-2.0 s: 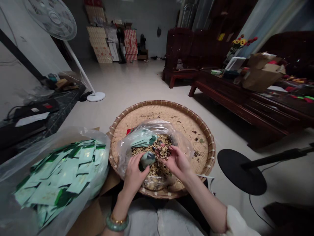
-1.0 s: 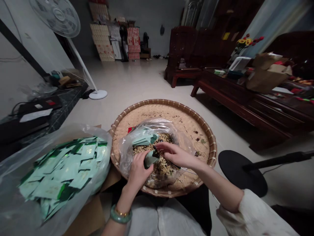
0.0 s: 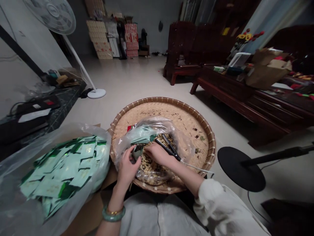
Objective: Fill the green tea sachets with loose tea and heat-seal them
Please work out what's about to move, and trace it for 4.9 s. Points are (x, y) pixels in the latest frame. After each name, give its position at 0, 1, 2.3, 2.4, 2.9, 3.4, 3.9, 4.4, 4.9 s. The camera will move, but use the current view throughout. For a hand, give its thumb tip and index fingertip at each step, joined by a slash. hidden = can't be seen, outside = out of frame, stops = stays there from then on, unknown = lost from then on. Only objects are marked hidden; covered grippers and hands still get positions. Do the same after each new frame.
green tea sachet: (137, 153) (143, 154) (141, 158) (143, 158) (143, 158) (147, 154) (151, 157) (152, 159) (151, 165)
left hand: (138, 156)/(136, 146) (142, 158)/(141, 147) (143, 159)/(143, 147) (145, 159)/(145, 147) (145, 158)/(141, 146) (146, 160)/(142, 147) (151, 163)/(147, 150) (148, 157)/(147, 155) (152, 158)/(152, 157)
right hand: (147, 152)/(147, 154) (154, 148)/(148, 145) (154, 155)/(152, 148) (151, 158)/(149, 149) (152, 161)/(149, 153) (156, 153)/(156, 154) (155, 158)/(155, 157) (156, 158)/(156, 159) (154, 158)/(154, 147)

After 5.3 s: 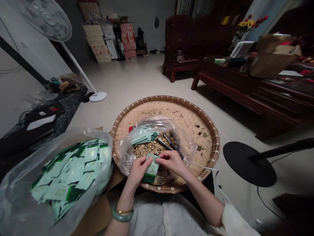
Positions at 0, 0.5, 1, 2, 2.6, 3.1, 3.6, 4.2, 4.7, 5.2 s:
green tea sachet: (151, 168) (153, 165) (151, 165) (154, 170) (154, 169) (150, 164) (156, 172) (85, 181) stops
black handheld heat sealer: (169, 144) (168, 146) (167, 143) (163, 155) (165, 155) (168, 149) hidden hidden hidden hidden
left hand: (154, 159)/(155, 161) (158, 161)/(158, 159) (158, 162)/(156, 158) (154, 157)/(158, 163) (154, 156)/(158, 162) (149, 155)/(154, 159) (157, 159)/(158, 169) (81, 173)/(109, 146) (126, 155)/(132, 147) (137, 156)/(134, 146)
right hand: (156, 159)/(158, 162) (163, 148)/(162, 142) (168, 148)/(167, 140) (164, 159)/(158, 154) (166, 160)/(161, 153) (168, 153)/(164, 147) (152, 152)/(156, 157) (147, 138)/(146, 138) (144, 134)/(143, 134) (145, 138)/(145, 139)

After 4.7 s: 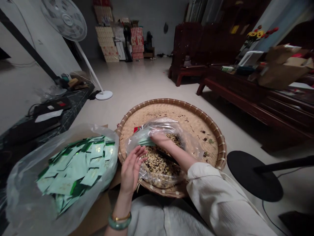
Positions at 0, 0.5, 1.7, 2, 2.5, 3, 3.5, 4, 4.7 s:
green tea sachet: (145, 136) (143, 135) (160, 163) (164, 161) (166, 160) (159, 159) (157, 159) stops
left hand: (135, 154)/(140, 147) (144, 156)/(141, 146) (157, 163)/(156, 160) (155, 161)/(156, 160) (159, 167)/(163, 153) (156, 163)/(157, 152) (155, 163)/(155, 152) stops
right hand: (150, 135)/(149, 135) (152, 139)/(152, 140) (168, 158)/(166, 160) (163, 164)/(162, 165) (165, 157)/(162, 165) (175, 142)/(170, 139) unknown

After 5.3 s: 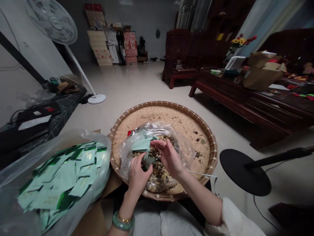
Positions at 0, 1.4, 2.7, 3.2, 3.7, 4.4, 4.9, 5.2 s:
green tea sachet: (148, 161) (148, 161) (148, 163) (151, 168) (150, 168) (147, 170) (143, 166) (142, 166)
left hand: (149, 164)/(147, 153) (148, 165)/(146, 153) (150, 167)/(145, 152) (155, 173)/(154, 165) (154, 172)/(153, 165) (148, 161)/(149, 161) (148, 162)/(147, 160) (145, 160)/(147, 160)
right hand: (167, 139)/(154, 142) (153, 153)/(149, 148) (154, 164)/(151, 165) (151, 158)/(151, 160) (152, 155)/(149, 151) (150, 160)/(152, 162) (160, 161)/(158, 152) (165, 164)/(162, 151)

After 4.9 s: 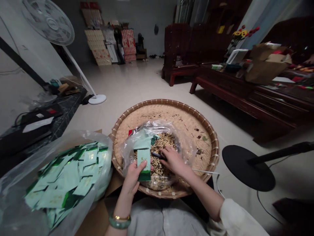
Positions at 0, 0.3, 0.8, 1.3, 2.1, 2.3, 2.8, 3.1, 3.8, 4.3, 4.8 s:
green tea sachet: (144, 165) (144, 164) (146, 165) (149, 171) (150, 170) (150, 170) (151, 171) (150, 171) (143, 166) (156, 179) (76, 167)
black handheld heat sealer: (162, 157) (164, 158) (166, 152) (161, 157) (162, 156) (162, 156) (161, 157) (162, 156) (165, 155) (170, 159) (177, 163)
left hand: (149, 161)/(149, 159) (146, 159)/(148, 159) (149, 160)/(150, 160) (153, 162)/(155, 165) (148, 159)/(153, 162) (148, 159)/(153, 163) (149, 160)/(153, 166) (149, 160)/(153, 165) (141, 158)/(145, 161) (155, 166)/(154, 179) (88, 172)/(109, 154)
right hand: (162, 159)/(159, 150) (166, 162)/(163, 149) (164, 155)/(162, 156) (160, 161)/(155, 156) (160, 159)/(158, 159) (160, 158)/(158, 159) (160, 159)/(160, 161) (160, 158)/(161, 161) (167, 160)/(165, 156) (154, 159)/(158, 163) (146, 149)/(145, 145)

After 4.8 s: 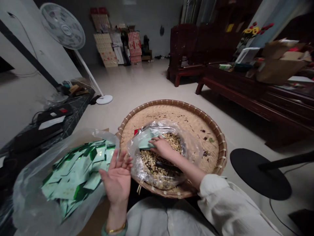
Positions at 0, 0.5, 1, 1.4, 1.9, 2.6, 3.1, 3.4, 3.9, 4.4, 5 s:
green tea sachet: (146, 140) (152, 143) (159, 165) (159, 163) (162, 173) (165, 167) (153, 158) stops
left hand: (100, 167)/(118, 151) (150, 161)/(147, 150) (159, 163)/(160, 163) (152, 164)/(150, 162) (152, 164)/(156, 161) (160, 171)/(163, 158) (154, 161)/(150, 151) stops
right hand: (152, 148)/(151, 145) (158, 148)/(157, 150) (168, 157)/(163, 147) (169, 161)/(166, 162) (167, 169)/(157, 173) (177, 160)/(169, 168) (170, 150)/(160, 143) (172, 153)/(162, 145) (171, 150)/(167, 146) (173, 150)/(167, 148) (169, 153)/(163, 151)

